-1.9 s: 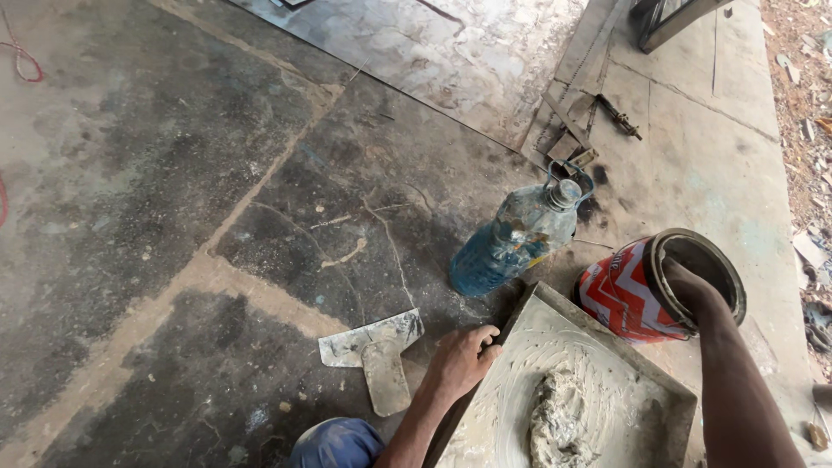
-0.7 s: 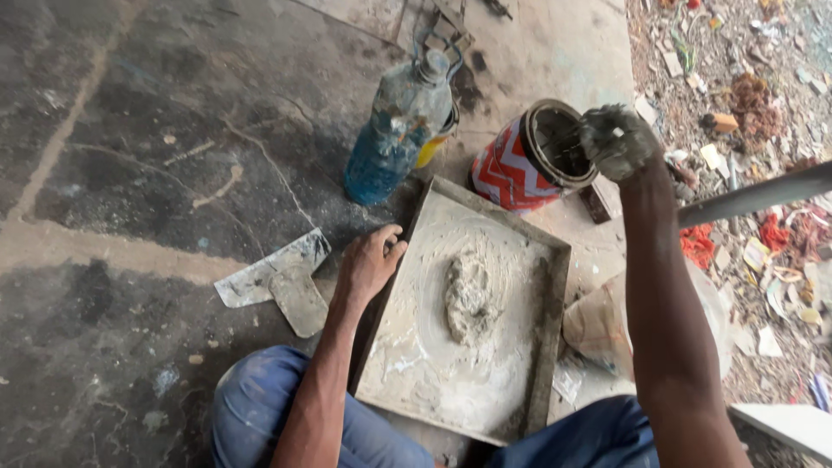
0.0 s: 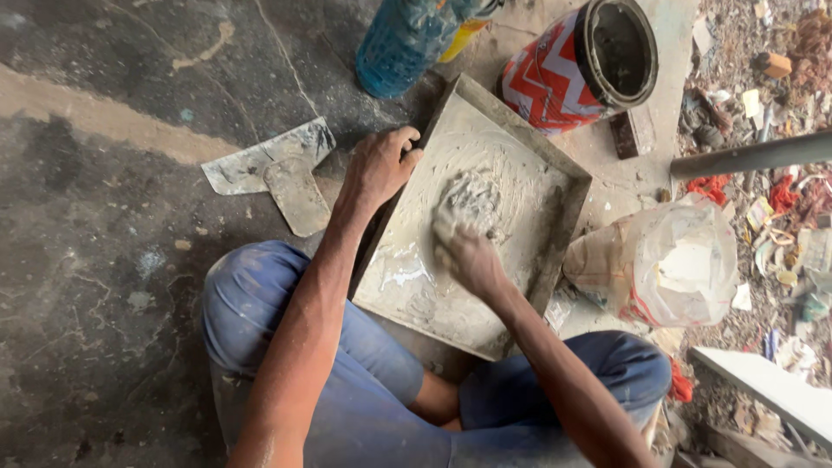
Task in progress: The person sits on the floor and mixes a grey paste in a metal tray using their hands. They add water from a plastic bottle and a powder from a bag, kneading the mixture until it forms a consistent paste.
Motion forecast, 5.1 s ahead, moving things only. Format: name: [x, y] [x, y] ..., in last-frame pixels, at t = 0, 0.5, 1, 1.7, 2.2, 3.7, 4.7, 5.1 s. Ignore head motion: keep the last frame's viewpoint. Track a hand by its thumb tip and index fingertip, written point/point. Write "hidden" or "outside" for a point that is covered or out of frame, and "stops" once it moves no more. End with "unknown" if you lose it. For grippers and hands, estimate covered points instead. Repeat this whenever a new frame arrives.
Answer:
lump of grey paste: [468, 208] [472, 212] [471, 222] [474, 223] [448, 218] [469, 217] [488, 204] [481, 222]
left hand: [430, 145]/[422, 126] [433, 143]/[425, 123] [437, 144]/[429, 123] [440, 145]/[433, 121] [442, 149]/[433, 127] [443, 133]/[435, 112] [439, 116]/[433, 97] [442, 124]/[436, 104]
right hand: [442, 248]/[431, 217] [482, 200]/[479, 176] [465, 211]/[472, 205] [503, 217]/[528, 220] [415, 194]/[413, 183] [497, 192]/[502, 168] [464, 205]/[491, 186] [473, 228]/[482, 214]

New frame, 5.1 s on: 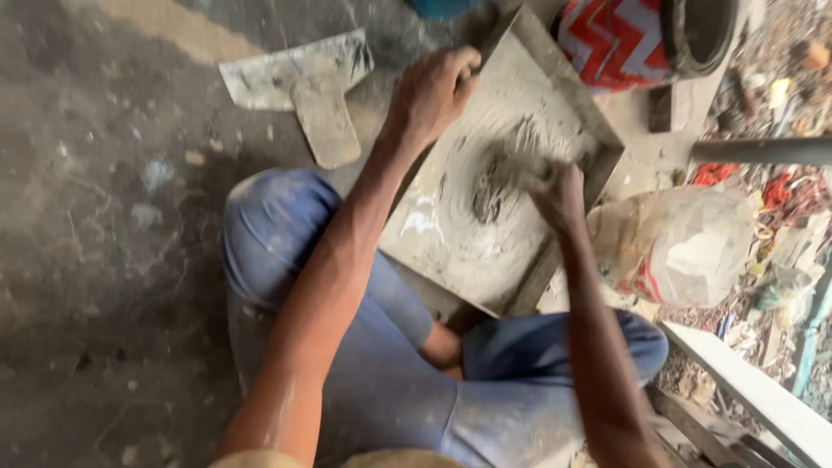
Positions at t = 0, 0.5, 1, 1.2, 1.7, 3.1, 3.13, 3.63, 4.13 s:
lump of grey paste: [504, 177] [495, 167] [503, 180] [503, 168] [491, 177] [493, 162] [494, 156] [493, 178] [501, 173]
right hand: [498, 182]/[509, 168] [509, 112]/[523, 101] [488, 184]/[457, 193] [470, 189]/[490, 192] [467, 191]/[465, 182] [511, 96]/[520, 91] [506, 90]/[513, 92] [457, 203]/[450, 169] [556, 132]/[558, 140]

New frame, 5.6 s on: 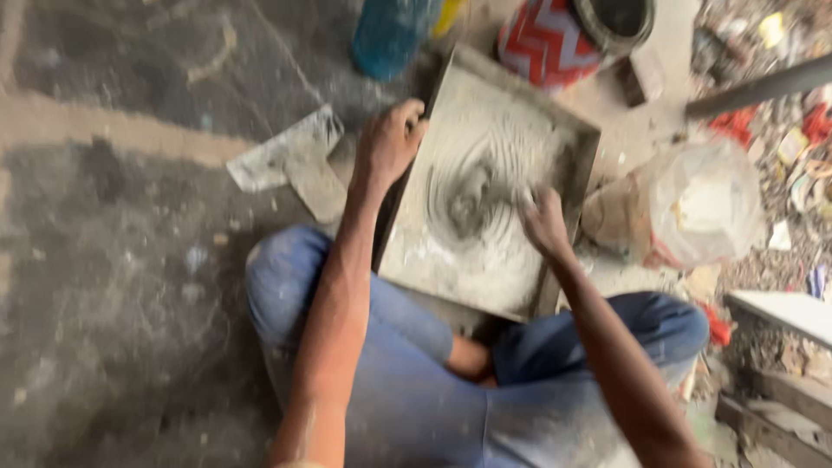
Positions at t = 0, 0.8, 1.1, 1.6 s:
left hand: [440, 106]/[432, 84] [428, 112]/[422, 94] stops
right hand: [492, 200]/[504, 207] [421, 161]/[428, 165] [438, 250]/[425, 227] [453, 231]/[463, 210]

